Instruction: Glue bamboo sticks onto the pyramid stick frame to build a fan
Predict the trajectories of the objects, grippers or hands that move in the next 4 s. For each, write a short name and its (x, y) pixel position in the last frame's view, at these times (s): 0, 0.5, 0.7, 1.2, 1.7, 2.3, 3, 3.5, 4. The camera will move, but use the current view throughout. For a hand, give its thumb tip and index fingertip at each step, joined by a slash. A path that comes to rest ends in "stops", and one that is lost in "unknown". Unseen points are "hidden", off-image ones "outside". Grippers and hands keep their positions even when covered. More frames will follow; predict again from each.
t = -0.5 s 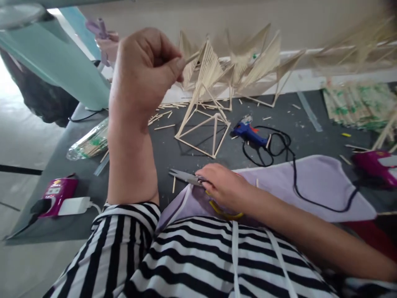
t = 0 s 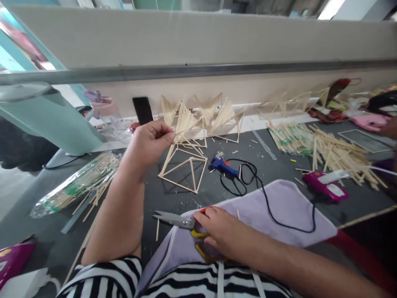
scissors with red and yellow handles: (194, 223) (235, 189) (219, 150) (196, 144) (197, 147) (198, 147) (198, 148) (190, 147) (197, 146)
left hand: (176, 136)/(175, 136) (174, 132)/(172, 135) (176, 128)/(172, 133) (174, 126)/(170, 127) (177, 132)/(175, 134) (176, 137)/(176, 133) (174, 136)/(176, 141) unknown
right hand: (208, 241)/(198, 224) (229, 210)/(216, 184) (215, 161)/(207, 144) (203, 158)/(191, 140) (199, 158)/(190, 143) (205, 158)/(192, 143) (204, 160)/(191, 147) (195, 159)/(188, 145) (199, 159)/(190, 144)

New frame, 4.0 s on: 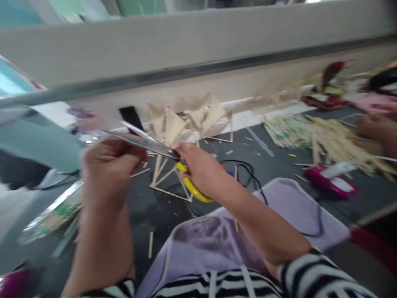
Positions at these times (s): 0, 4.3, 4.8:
scissors with red and yellow handles: (175, 156) (142, 234) (141, 234)
right hand: (181, 169)/(169, 154) (143, 264)/(139, 227) (160, 190)/(149, 182)

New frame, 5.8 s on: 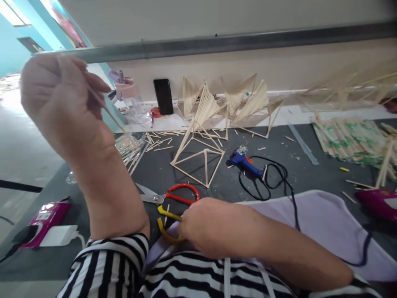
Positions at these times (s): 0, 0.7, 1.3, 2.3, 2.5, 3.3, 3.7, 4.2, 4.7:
single bamboo stick: (102, 103) (193, 109) (194, 105) (189, 128) (189, 129) (186, 142) (185, 145) stops
left hand: (74, 62)/(92, 72) (202, 123)/(209, 131) (194, 133)/(192, 140) (182, 151)/(180, 155) (182, 149)/(179, 154) (183, 150)/(182, 152) (177, 143)/(179, 147) (180, 150)/(181, 155) (180, 158)/(182, 158)
right hand: (196, 239)/(198, 241) (213, 153)/(220, 168) (236, 143)/(235, 146) (216, 144)/(216, 148) (203, 138)/(205, 142) (188, 136)/(193, 142) (188, 134)/(194, 142) (189, 133)/(196, 141) (189, 137)/(194, 143)

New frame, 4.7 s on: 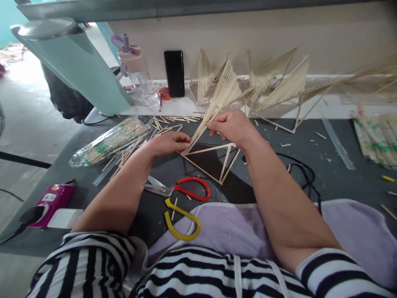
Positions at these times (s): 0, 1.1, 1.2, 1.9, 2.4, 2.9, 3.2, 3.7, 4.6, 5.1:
single bamboo stick: (199, 135) (200, 131) (198, 132) (197, 135) (198, 133) (198, 133) (198, 133) (198, 134) (205, 119) (219, 128)
left hand: (192, 148)/(193, 148) (190, 150)/(193, 151) (189, 151)/(193, 150) (186, 152)/(191, 150) (188, 152)/(190, 152) (187, 153)/(192, 151) (187, 154)/(192, 152) (186, 154)/(191, 152) (201, 125)/(198, 125) (216, 132)/(212, 134)
right hand: (205, 123)/(209, 132) (205, 123)/(208, 133) (204, 123)/(208, 133) (203, 124)/(208, 134) (205, 124)/(208, 134) (204, 124)/(208, 133) (205, 125)/(208, 134) (205, 125)/(208, 134) (206, 115)/(212, 131) (221, 122)/(218, 135)

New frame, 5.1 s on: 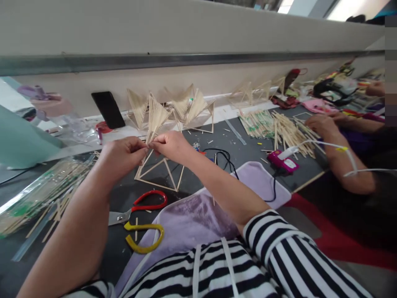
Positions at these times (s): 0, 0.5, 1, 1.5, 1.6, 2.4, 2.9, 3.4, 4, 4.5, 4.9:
blue hot glue gun: (200, 151) (201, 158) (201, 148) (193, 181) (188, 184) (184, 188) (182, 188) (196, 165) (199, 154) stops
single bamboo stick: (149, 147) (127, 145) (124, 144) (118, 142) (119, 143) (123, 142) (124, 142) (133, 168) (148, 174) stops
left hand: (147, 151)/(146, 153) (129, 143)/(128, 147) (125, 138)/(125, 143) (115, 133)/(116, 138) (115, 133)/(116, 138) (121, 134)/(121, 141) (123, 134)/(122, 140) (140, 154)/(138, 159) (156, 165)/(153, 171) stops
right hand: (147, 143)/(151, 152) (209, 164)/(205, 157) (207, 155)/(205, 145) (181, 202)/(181, 195) (179, 205)/(179, 200) (174, 205)/(185, 206) (172, 205)/(184, 205) (184, 180)/(188, 179) (186, 165)/(193, 170) (185, 166)/(195, 171) (186, 167)/(195, 167)

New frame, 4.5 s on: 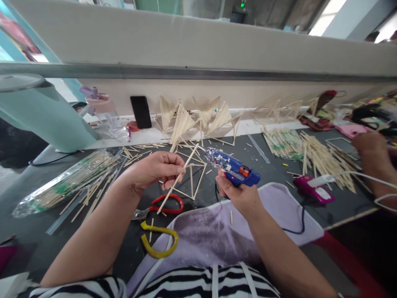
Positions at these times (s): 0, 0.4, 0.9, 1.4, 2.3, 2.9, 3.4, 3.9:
blue hot glue gun: (232, 166) (233, 167) (228, 165) (221, 167) (231, 171) stops
single bamboo stick: (178, 178) (178, 178) (170, 174) (157, 165) (174, 153) stops
left hand: (186, 170)/(182, 174) (188, 170)/(183, 174) (177, 167)/(173, 170) (164, 158)/(161, 160) (171, 158)/(172, 161) stops
right hand: (214, 175)/(222, 182) (215, 176)/(222, 178) (215, 172)/(225, 174) (219, 174)/(226, 165) (186, 142)/(184, 141) (184, 141)/(183, 142) (183, 141)/(183, 142) (180, 141)/(181, 144)

